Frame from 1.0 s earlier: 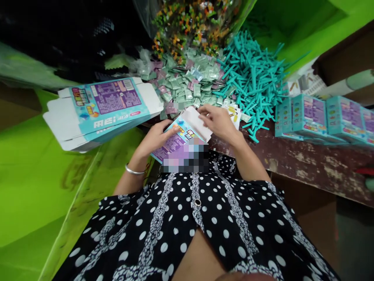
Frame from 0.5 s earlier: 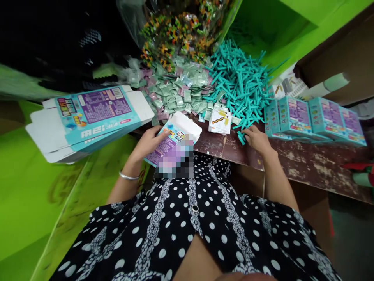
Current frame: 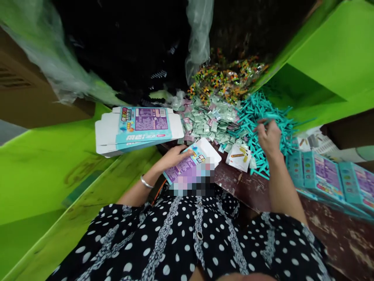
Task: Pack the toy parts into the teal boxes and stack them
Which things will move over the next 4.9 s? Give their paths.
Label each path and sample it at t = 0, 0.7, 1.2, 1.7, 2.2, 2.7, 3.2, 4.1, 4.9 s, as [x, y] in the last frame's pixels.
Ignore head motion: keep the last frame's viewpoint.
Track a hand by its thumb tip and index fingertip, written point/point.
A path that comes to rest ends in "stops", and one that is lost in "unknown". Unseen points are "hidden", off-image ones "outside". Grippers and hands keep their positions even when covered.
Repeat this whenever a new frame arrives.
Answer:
teal and purple toy box: [192, 165] [184, 166] [188, 159] [212, 161] [206, 164] [197, 154] [196, 156] [210, 167] [215, 178]
teal plastic stick tool: [222, 139] [169, 82] [255, 85] [236, 137] [215, 133] hidden hidden hidden hidden
bag of colorful beads: hidden hidden hidden hidden hidden hidden [198, 82] [221, 143] hidden
left hand: [195, 151]/[190, 155] [195, 153]/[193, 154] [193, 149]/[190, 151] [206, 146]/[201, 147] [202, 149]/[198, 150] [195, 145]/[192, 145] [195, 149]/[192, 150] [204, 152]/[200, 150] [210, 161]/[205, 157]

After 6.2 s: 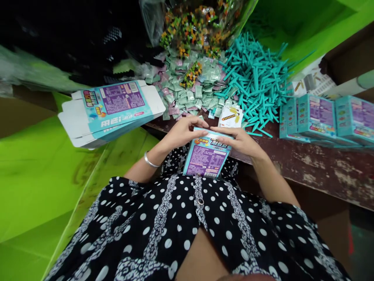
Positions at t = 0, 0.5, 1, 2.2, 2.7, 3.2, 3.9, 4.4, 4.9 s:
teal and purple toy box: [207, 155] [206, 155] [206, 158] [332, 115] stops
teal and purple toy box: [112, 107] [112, 107] [112, 107] hidden hidden [187, 152] [205, 136] [202, 147] [203, 147]
left hand: [210, 131]/[207, 129] [209, 138]/[211, 132] [207, 139]/[209, 134] unknown
right hand: [216, 138]/[209, 131] [219, 140]/[208, 131] [214, 139]/[209, 136] [340, 127]/[331, 140] [223, 136]/[223, 120] [207, 164]/[200, 158] [224, 121]/[222, 103] [217, 124]/[222, 125] [211, 126]/[203, 127]

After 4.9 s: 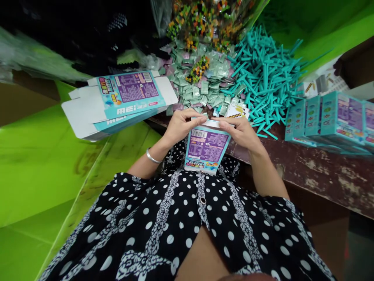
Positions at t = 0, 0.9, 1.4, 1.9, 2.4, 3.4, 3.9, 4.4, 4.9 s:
teal and purple toy box: [207, 146] [208, 130] [185, 150] [184, 144] [181, 146] [180, 146] [180, 146] [182, 143] [187, 140]
white pickaxe picture card: [237, 114] [237, 114] [237, 114] [237, 114] [237, 114] [235, 118] [236, 117] [249, 108] [222, 116]
small pale green sachet: hidden hidden hidden [265, 121] [253, 122] hidden hidden hidden hidden
left hand: [207, 120]/[206, 122] [191, 136]/[183, 101] [191, 143]/[185, 141] [190, 136]/[183, 136] [186, 137]/[180, 137] [186, 137]/[180, 137] [187, 137]/[181, 137] [187, 135]/[181, 134] [194, 130]/[189, 128]
right hand: [217, 125]/[208, 125] [229, 145]/[227, 133] [249, 131]/[247, 125] [268, 117]/[266, 118] [244, 123]/[249, 121] [240, 134]/[238, 130] [233, 128]/[240, 120] [253, 113]/[249, 114] [232, 113]/[237, 120]

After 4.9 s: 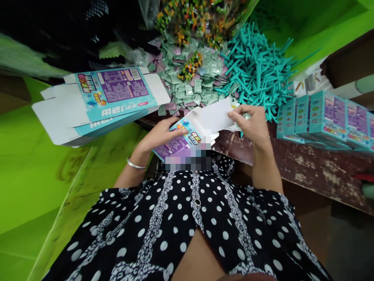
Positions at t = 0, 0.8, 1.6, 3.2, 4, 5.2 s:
teal and purple toy box: [181, 142] [174, 140] [173, 141] [192, 128] [189, 133] [200, 137]
bag of colorful beads: [191, 67] [191, 67] [191, 67] [191, 67] [186, 70] [210, 114]
teal plastic stick tool: hidden [247, 133] [146, 37] hidden hidden hidden
left hand: [188, 131]/[183, 129] [179, 129]/[172, 129] [179, 127]/[174, 129] [180, 125]/[176, 121] [186, 122]/[181, 122] [197, 125]/[191, 123]
right hand: [226, 112]/[232, 120] [247, 128]/[252, 132] [152, 55]/[152, 50] [228, 71]/[222, 76] [188, 72]/[181, 64] [214, 115]/[215, 114]

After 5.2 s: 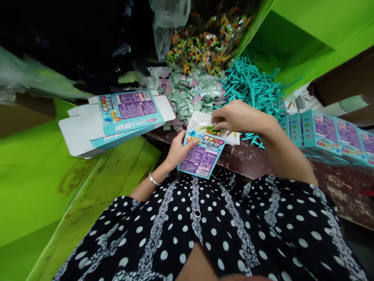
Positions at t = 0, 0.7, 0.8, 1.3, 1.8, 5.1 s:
teal and purple toy box: [202, 150] [202, 149] [205, 153] [204, 164] [206, 167] hidden
teal and purple toy box: [120, 115] [120, 115] [120, 115] [120, 115] [120, 115] [194, 163]
left hand: [199, 139]/[194, 137] [194, 141]/[182, 122] [196, 141]/[190, 126] [201, 135]/[197, 132] [209, 144]/[205, 143] unknown
right hand: [215, 131]/[215, 130] [218, 145]/[214, 135] [221, 141]/[214, 136] [224, 143]/[226, 145] [215, 151]/[211, 143] [212, 169]/[204, 164]

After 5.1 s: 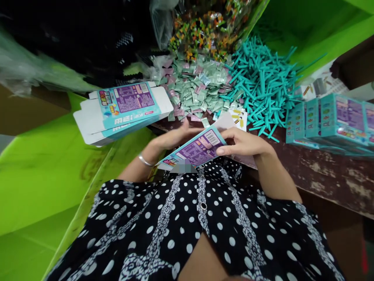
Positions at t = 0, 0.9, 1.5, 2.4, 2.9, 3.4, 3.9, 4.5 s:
teal and purple toy box: [196, 150] [206, 143] [201, 151] [196, 117] [192, 157] [189, 155] [187, 146] [181, 144]
white pickaxe picture card: [237, 119] [237, 119] [237, 119] [237, 119] [237, 119] [239, 122] [206, 130] hidden
small pale green sachet: hidden hidden hidden hidden [207, 123] [207, 123] [204, 120] [201, 116]
right hand: [214, 155]/[206, 152] [223, 122]/[217, 129] [205, 132]/[203, 128] [225, 146]/[227, 119] [227, 139]/[233, 124] [236, 132]/[237, 126] [208, 128]/[210, 132] [197, 123]/[199, 123]

